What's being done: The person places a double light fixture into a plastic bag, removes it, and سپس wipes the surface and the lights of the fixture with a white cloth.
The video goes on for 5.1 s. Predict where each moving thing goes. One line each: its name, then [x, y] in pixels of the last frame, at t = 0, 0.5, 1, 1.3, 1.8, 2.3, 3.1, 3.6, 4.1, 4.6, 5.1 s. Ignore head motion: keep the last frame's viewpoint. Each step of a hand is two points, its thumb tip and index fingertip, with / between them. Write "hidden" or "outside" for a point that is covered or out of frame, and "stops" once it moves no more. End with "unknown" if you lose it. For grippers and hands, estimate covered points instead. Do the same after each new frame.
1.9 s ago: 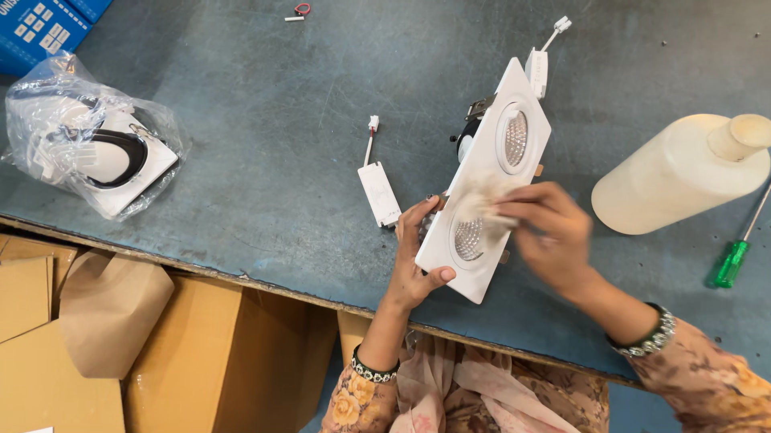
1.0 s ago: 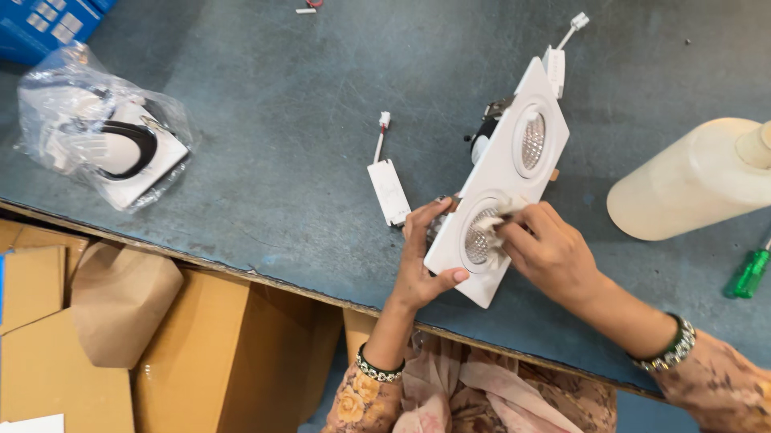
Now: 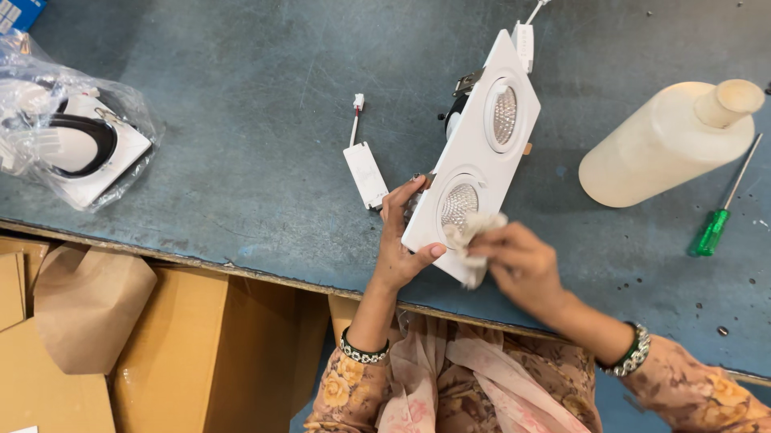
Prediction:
white cloth: [475, 242] [489, 226] [478, 245] [471, 257] [494, 221] [467, 228] [470, 242] [473, 236] [489, 215] [459, 247] [452, 268]
left hand: [448, 247]/[419, 181] [446, 248]/[418, 183] [440, 245]/[414, 181] [439, 243]/[412, 180] [436, 246]/[410, 182] [436, 246]/[411, 183] [435, 241]/[410, 179] stops
right hand: [492, 258]/[473, 250] [501, 232]/[486, 223] [499, 258]/[483, 257] [491, 269]/[478, 264] [507, 242]/[488, 241] [491, 238]/[474, 234] [481, 249]/[468, 242] [481, 241]/[472, 233] [498, 214]/[492, 202] [475, 250]/[466, 243] [470, 275]/[457, 268]

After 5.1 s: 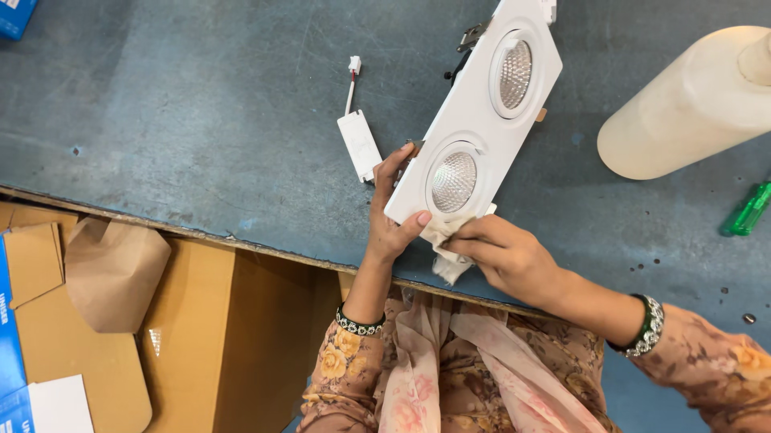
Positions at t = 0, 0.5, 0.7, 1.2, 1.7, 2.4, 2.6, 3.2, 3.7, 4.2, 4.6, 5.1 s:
white double light fixture: [481, 125] [483, 129] [479, 125] [475, 125] [480, 124] [475, 125] [476, 124] [474, 128] [477, 123] [474, 123] [469, 128] [462, 125]
white cloth: [448, 244] [496, 236] [534, 118] [477, 58] [477, 84] [487, 110] [462, 116] [490, 220] [481, 349] [518, 384] [535, 119] [451, 66]
right hand: [468, 252]/[453, 245] [529, 223]/[502, 216] [577, 118]/[558, 113] [457, 159]/[471, 99] [467, 189]/[482, 124] [512, 133]/[506, 112] [490, 139]/[479, 129] [498, 233]/[488, 222] [487, 414]/[446, 385] outside/[495, 431] [633, 91]/[576, 83] [480, 78]/[465, 78]

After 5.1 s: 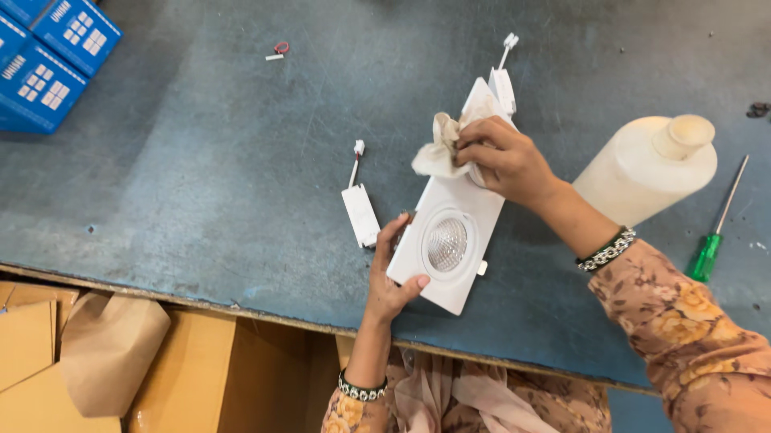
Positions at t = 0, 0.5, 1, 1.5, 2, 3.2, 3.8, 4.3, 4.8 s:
white cloth: [448, 152] [455, 157] [457, 195] [530, 124] [499, 101] [508, 149] [493, 132] [493, 133] [506, 140]
right hand: [471, 160]/[460, 160] [485, 160]/[472, 159] [486, 201]/[475, 201] [552, 143]/[551, 130] [508, 122]/[505, 109] [528, 155]/[520, 135] [495, 140]/[498, 122] [494, 135]/[495, 125] [510, 161]/[496, 151]

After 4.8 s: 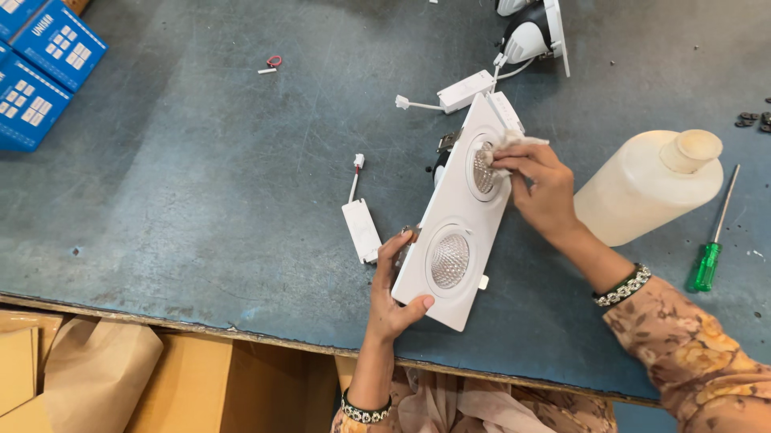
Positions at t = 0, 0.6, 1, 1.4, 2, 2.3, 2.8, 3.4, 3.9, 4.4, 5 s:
white double light fixture: [461, 213] [466, 219] [458, 215] [463, 214] [464, 214] [467, 212] [465, 214] [457, 228] [461, 235] stops
white cloth: [505, 152] [508, 188] [461, 168] [505, 224] [598, 231] [693, 122] [707, 130] hidden hidden hidden hidden
left hand: [433, 299]/[409, 234] [437, 302]/[412, 235] [431, 301]/[406, 235] [434, 301]/[410, 236] [427, 297]/[402, 233] [430, 295]/[405, 232] [434, 300]/[409, 234] [436, 300]/[408, 235] [387, 344]/[355, 287] [409, 375]/[397, 356] [416, 361]/[413, 344]
right hand: [509, 172]/[495, 162] [511, 196]/[500, 183] [474, 177]/[461, 164] [519, 238]/[500, 233] [638, 225]/[638, 215] [741, 149]/[747, 132] [666, 178]/[712, 155] [627, 219]/[647, 194] [439, 392]/[440, 389] [436, 369]/[440, 366] [451, 368]/[454, 364]

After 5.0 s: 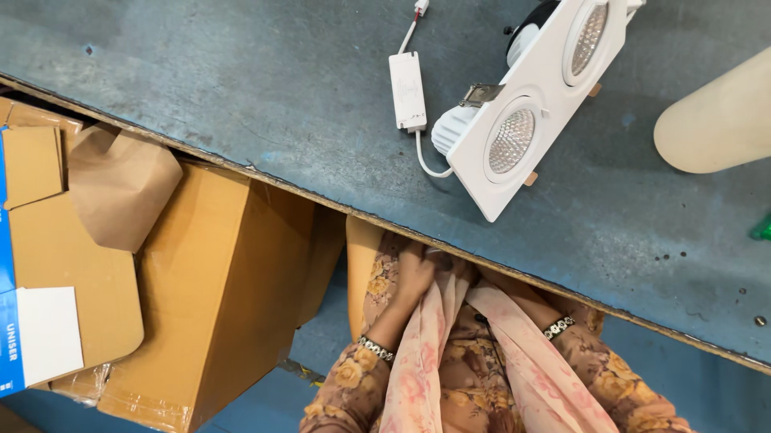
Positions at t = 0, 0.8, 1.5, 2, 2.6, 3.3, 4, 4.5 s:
clear plastic bag: hidden [464, 301] [491, 253] [523, 253] [512, 259] [536, 269] [532, 250] [505, 206]
left hand: [434, 250]/[434, 235] [427, 262]/[408, 224] [433, 275]/[423, 240] [426, 270]/[406, 243] [403, 261]/[423, 227] [363, 222]/[362, 191] [373, 209]/[375, 209] [323, 202]/[312, 188]
right hand: [469, 261]/[472, 259] [511, 321]/[507, 327] [616, 243]/[606, 242] [681, 252]/[701, 236] [574, 263]/[564, 258] [681, 239]/[665, 240] [677, 272]/[650, 260] [545, 375]/[543, 365]

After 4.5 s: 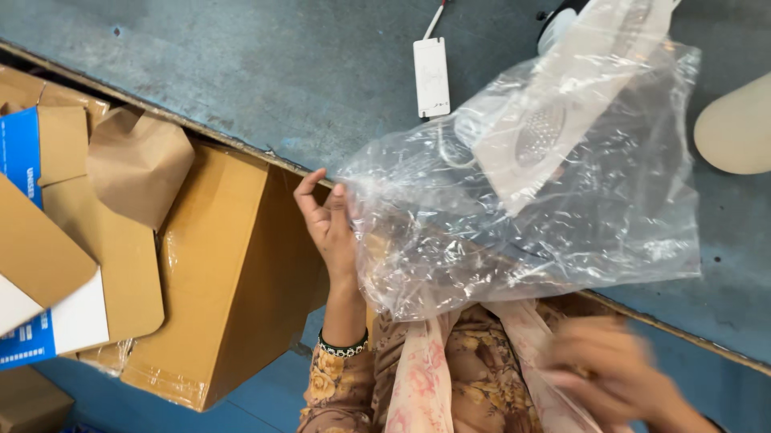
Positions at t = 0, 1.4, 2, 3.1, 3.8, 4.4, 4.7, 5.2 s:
clear plastic bag: [524, 198] [277, 264] [265, 266] [229, 216] [403, 282] [440, 291] [446, 298] [430, 280]
left hand: [339, 189]/[328, 175] [153, 260]/[153, 251] [148, 256]/[151, 247] [145, 279]/[147, 254] [213, 289]/[229, 293] [288, 277]/[313, 265] [217, 345]/[264, 271] [248, 234]/[245, 232]
right hand: [558, 373]/[556, 363] [455, 272]/[458, 263] [478, 281]/[476, 270] [436, 294]/[454, 211] [521, 267]/[505, 261] [546, 280]/[540, 269] [563, 283]/[570, 270] [572, 261]/[568, 258]

